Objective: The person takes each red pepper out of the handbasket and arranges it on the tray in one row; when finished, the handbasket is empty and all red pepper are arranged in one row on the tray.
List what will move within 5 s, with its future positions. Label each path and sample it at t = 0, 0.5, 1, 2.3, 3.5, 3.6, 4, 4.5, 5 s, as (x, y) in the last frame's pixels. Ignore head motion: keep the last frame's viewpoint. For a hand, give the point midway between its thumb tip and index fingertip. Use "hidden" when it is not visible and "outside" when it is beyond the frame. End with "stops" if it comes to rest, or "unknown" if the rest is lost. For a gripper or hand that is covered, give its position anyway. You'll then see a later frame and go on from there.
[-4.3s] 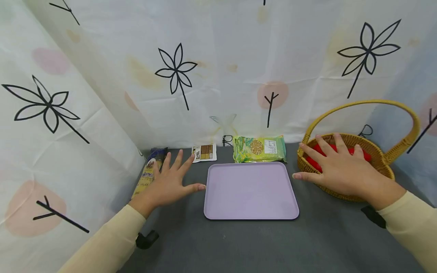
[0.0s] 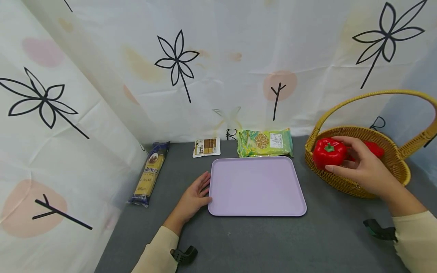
red bell pepper: (329, 153) (289, 167) (264, 168) (227, 165) (218, 159) stops
right hand: (332, 155) (291, 167) (264, 168) (227, 164) (218, 157) (218, 157) (219, 157) (224, 155) (235, 155)

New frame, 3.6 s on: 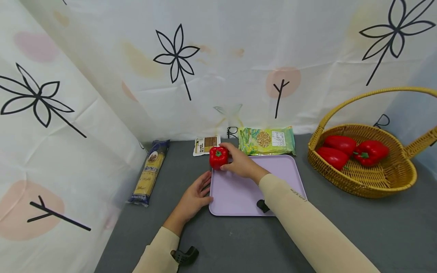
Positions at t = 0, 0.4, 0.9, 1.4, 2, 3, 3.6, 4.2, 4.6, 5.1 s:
right hand: (219, 156) (220, 156) (226, 154) (236, 154) (268, 157) (342, 132) (368, 127) (360, 136) (344, 144) (339, 149)

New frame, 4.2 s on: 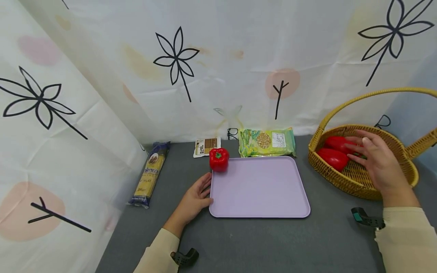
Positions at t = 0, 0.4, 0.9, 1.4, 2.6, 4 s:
red bell pepper: (333, 159) (333, 159) (333, 159) (334, 158) (337, 152) (298, 157)
right hand: (360, 137) (344, 145) (339, 150) (337, 156) (341, 150) (300, 157)

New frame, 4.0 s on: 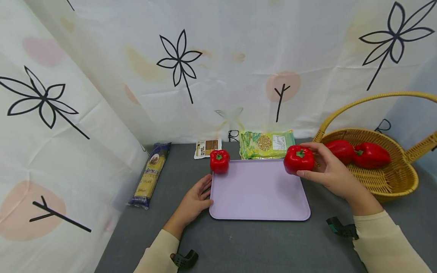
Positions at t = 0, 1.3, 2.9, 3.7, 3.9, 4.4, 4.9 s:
red bell pepper: (299, 160) (251, 162) (240, 160) stops
right hand: (300, 160) (251, 162) (238, 159) (240, 157) (243, 153) (254, 146) (273, 146)

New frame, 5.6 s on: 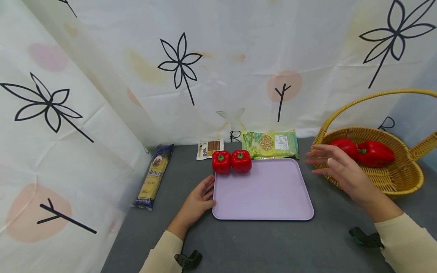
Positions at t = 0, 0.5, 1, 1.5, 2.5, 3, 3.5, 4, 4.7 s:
red bell pepper: (376, 154) (376, 154) (376, 154) (376, 154) (367, 152) (367, 151) (368, 145) (367, 143) (355, 143)
right hand: (319, 154) (365, 140) (395, 128) (401, 127) (371, 149) (371, 150) (376, 142) (373, 139) (359, 140)

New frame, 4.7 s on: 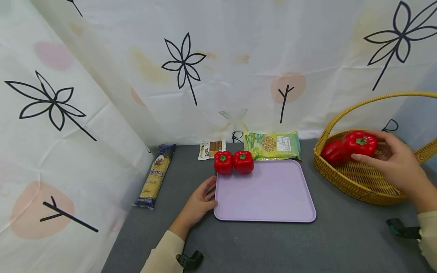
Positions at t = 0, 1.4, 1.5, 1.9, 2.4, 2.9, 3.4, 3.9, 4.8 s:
red bell pepper: (360, 145) (293, 162) (290, 161) (282, 162) (276, 162) (270, 159) (264, 159) stops
right hand: (362, 143) (294, 162) (291, 162) (283, 160) (277, 161) (270, 157) (265, 157) (264, 157) (275, 147)

